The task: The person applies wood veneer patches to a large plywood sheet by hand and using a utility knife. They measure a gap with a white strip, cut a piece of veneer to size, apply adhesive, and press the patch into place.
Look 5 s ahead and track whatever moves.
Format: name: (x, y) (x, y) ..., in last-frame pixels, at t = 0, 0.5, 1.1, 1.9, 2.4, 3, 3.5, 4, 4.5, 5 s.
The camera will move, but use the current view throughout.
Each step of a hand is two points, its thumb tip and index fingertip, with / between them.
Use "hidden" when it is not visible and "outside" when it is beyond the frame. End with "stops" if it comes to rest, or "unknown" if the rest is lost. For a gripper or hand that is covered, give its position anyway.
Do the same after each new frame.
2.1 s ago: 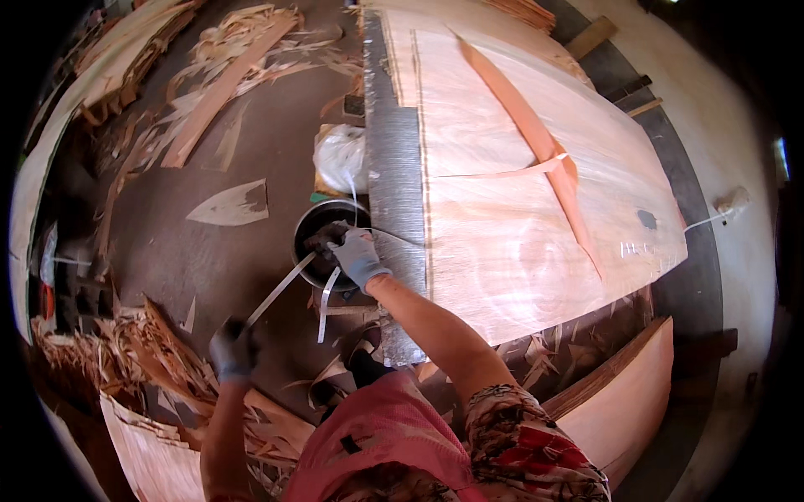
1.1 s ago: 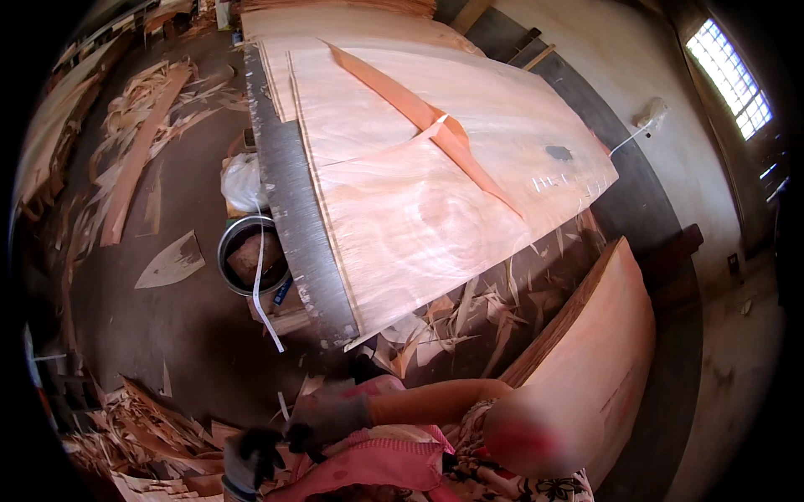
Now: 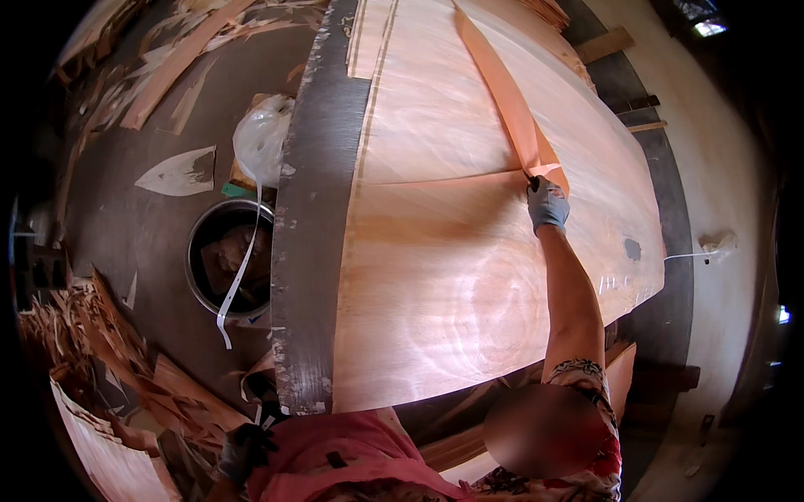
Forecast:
white paper tape strip: (261, 418) (262, 446) outside (259, 501) (218, 483) (223, 465) (228, 449) stops
tapered veneer offcut with thin tail: (513, 113) (364, 166) (168, 267) (129, 343) stops
long orange veneer patch: hidden hidden hidden hidden (93, 330) (93, 330) (93, 330) (96, 336) (112, 349) (81, 333)
black utility knife: hidden (338, 96) (87, 310) (227, 223) (398, 158) (401, 171) hidden hidden hidden hidden
left hand: (259, 435)/(266, 438) (224, 473)/(239, 483) outside outside outside/(226, 490) outside/(239, 472) (115, 365)/(110, 360) (93, 339)/(92, 341) (110, 355)/(112, 357) (78, 333)/(77, 330)
right hand: (528, 186)/(536, 183) (313, 103)/(336, 101) (90, 319)/(88, 304) (257, 107)/(258, 82) (398, 167)/(395, 146) (397, 173)/(396, 155) (426, 195)/(432, 172) (196, 322)/(206, 316) (199, 327)/(209, 322) (175, 340)/(178, 339)

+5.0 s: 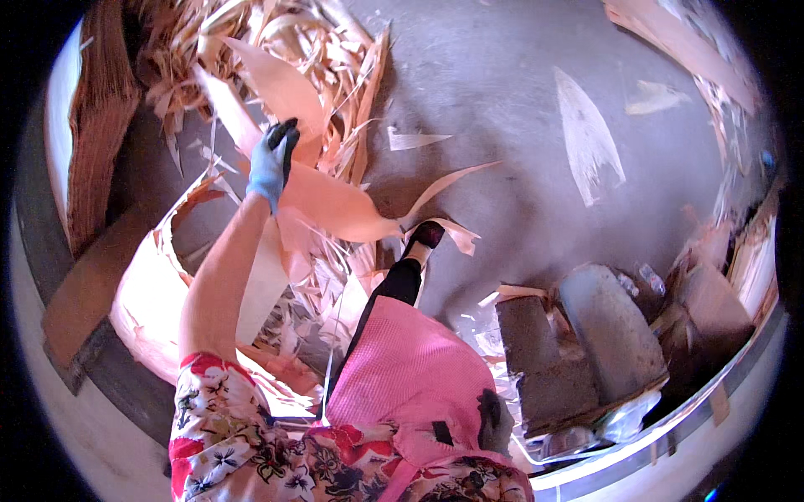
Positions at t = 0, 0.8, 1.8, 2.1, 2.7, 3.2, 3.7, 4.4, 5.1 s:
tapered veneer offcut with thin tail: (329, 203) (490, 304) (481, 353) (481, 353) (481, 353) (481, 353) (481, 353) (481, 353) hidden
long orange veneer patch: (284, 95) (677, 247) outside outside outside outside (548, 493) (548, 476) (576, 462)
left hand: (295, 132)/(296, 119) outside unknown
right hand: (489, 407)/(486, 396) (441, 433)/(446, 426) (375, 441)/(378, 438) (357, 435)/(361, 432) (414, 466)/(418, 464) outside/(499, 496) (527, 490)/(530, 488) (536, 498)/(536, 496) (573, 481)/(577, 477)

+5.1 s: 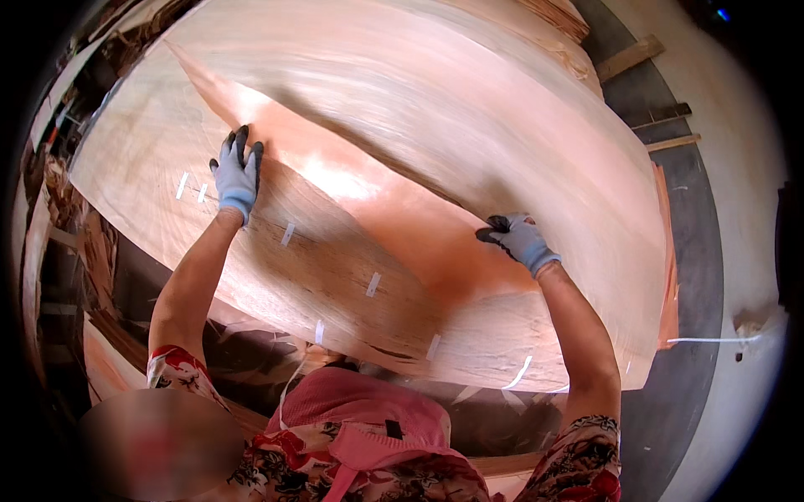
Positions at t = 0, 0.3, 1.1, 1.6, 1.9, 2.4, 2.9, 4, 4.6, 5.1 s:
long orange veneer patch: (379, 203) (376, 200) (411, 216) (404, 215) (409, 208) (410, 216) (407, 240) (390, 209) (391, 204) (371, 194)
black utility knife: hidden hidden (550, 192) (516, 211) (510, 229) (511, 226) (465, 336) (500, 214) (514, 205) (526, 198)
left hand: (259, 146)/(246, 128) (276, 153)/(248, 132) (401, 211)/(394, 170) (404, 209)/(396, 167) (406, 207)/(393, 162) (400, 208)/(388, 164) (328, 208)/(310, 172) (384, 200)/(372, 161) (385, 199)/(371, 160) (294, 198)/(293, 177)
right hand: (478, 231)/(491, 223) (466, 219)/(475, 214) (540, 196)/(541, 182) (506, 212)/(512, 195) (503, 234)/(509, 223) (508, 231)/(514, 218) (475, 332)/(477, 320) (495, 221)/(498, 210) (486, 199)/(494, 171) (391, 187)/(385, 168)

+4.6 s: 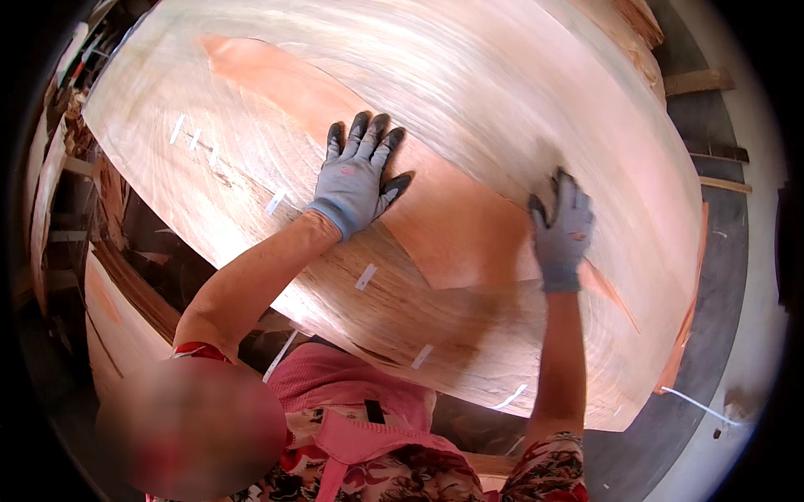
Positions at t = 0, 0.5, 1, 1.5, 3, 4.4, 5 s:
white paper tape strip: (279, 356) (279, 356) (264, 386) (243, 358) (339, 185) (413, 242) (431, 179)
long orange veneer patch: (412, 182) (464, 193) stops
black utility knife: (556, 212) (572, 206) stops
left hand: (405, 174)/(397, 124) (292, 161)/(295, 135) (253, 392)/(269, 369) (211, 363)/(224, 354) (380, 130)/(378, 139) (471, 160)/(465, 174) (420, 202)/(414, 178)
right hand: (527, 200)/(545, 168) (416, 160)/(414, 136) (425, 142)/(416, 121) (427, 145)/(420, 124) (426, 150)/(424, 113) (493, 186)/(491, 149) (495, 186)/(492, 149)

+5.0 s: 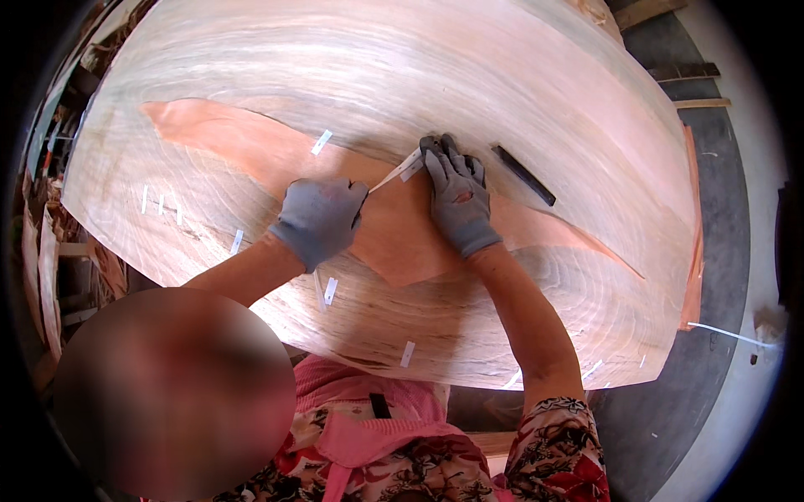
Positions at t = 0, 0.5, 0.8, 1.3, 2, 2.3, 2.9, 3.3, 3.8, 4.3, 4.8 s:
white paper tape strip: (374, 190) (407, 159) (390, 198) (361, 199) (108, 335) (161, 360) (258, 386) stops
black utility knife: (524, 174) (524, 174) (524, 174) (524, 174) (527, 170) (552, 162) (344, 99) (274, 119) (264, 120) (306, 124) (351, 134)
left hand: (364, 217)/(354, 195) (385, 175)/(382, 161) (395, 151)/(410, 187) (368, 145)/(346, 152) (84, 323)/(93, 321) (272, 434)/(272, 431) (199, 369)/(191, 357) (230, 152)/(205, 123) (264, 145)/(224, 109) unknown
right hand: (440, 177)/(427, 142) (441, 176)/(430, 139) (438, 178)/(430, 140) (438, 182)/(423, 154) (537, 172)/(540, 140) (549, 159)/(547, 149) (380, 104)/(370, 90) (296, 127)/(299, 114) (299, 116)/(273, 108) (344, 123)/(319, 117) (399, 139)/(369, 127)

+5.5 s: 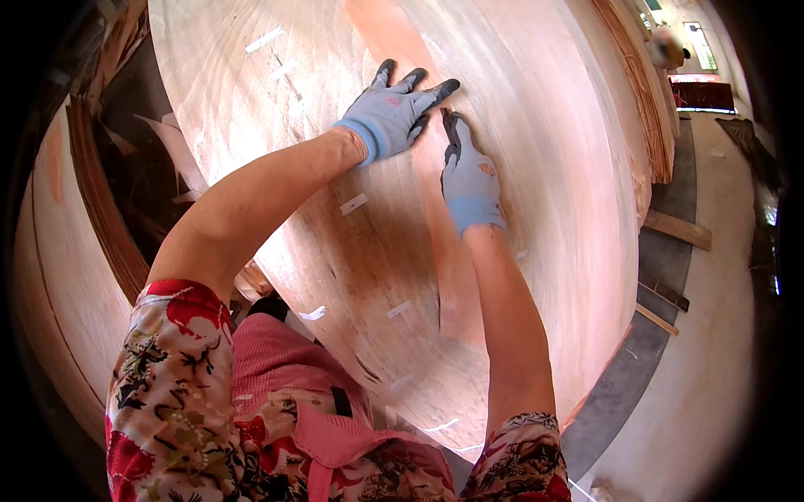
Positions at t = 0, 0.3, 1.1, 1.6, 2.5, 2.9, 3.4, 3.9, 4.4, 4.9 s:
black utility knife: (447, 123) (441, 121) (436, 244) (451, 297) (515, 337) (516, 278) (507, 268) (509, 266) (502, 323) (530, 330)
left hand: (423, 118)/(454, 83) (426, 113)/(451, 81) (435, 158)/(461, 128) (479, 237)/(507, 206) (472, 265)/(495, 233) unknown
right hand: (454, 152)/(455, 119) (442, 152)/(445, 118) (445, 280)/(440, 242) (453, 322)/(454, 293) (524, 348)/(515, 336) (521, 302)/(524, 279) (515, 293)/(514, 268) (516, 291)/(515, 266) (506, 350)/(505, 327) (525, 340)/(539, 326)

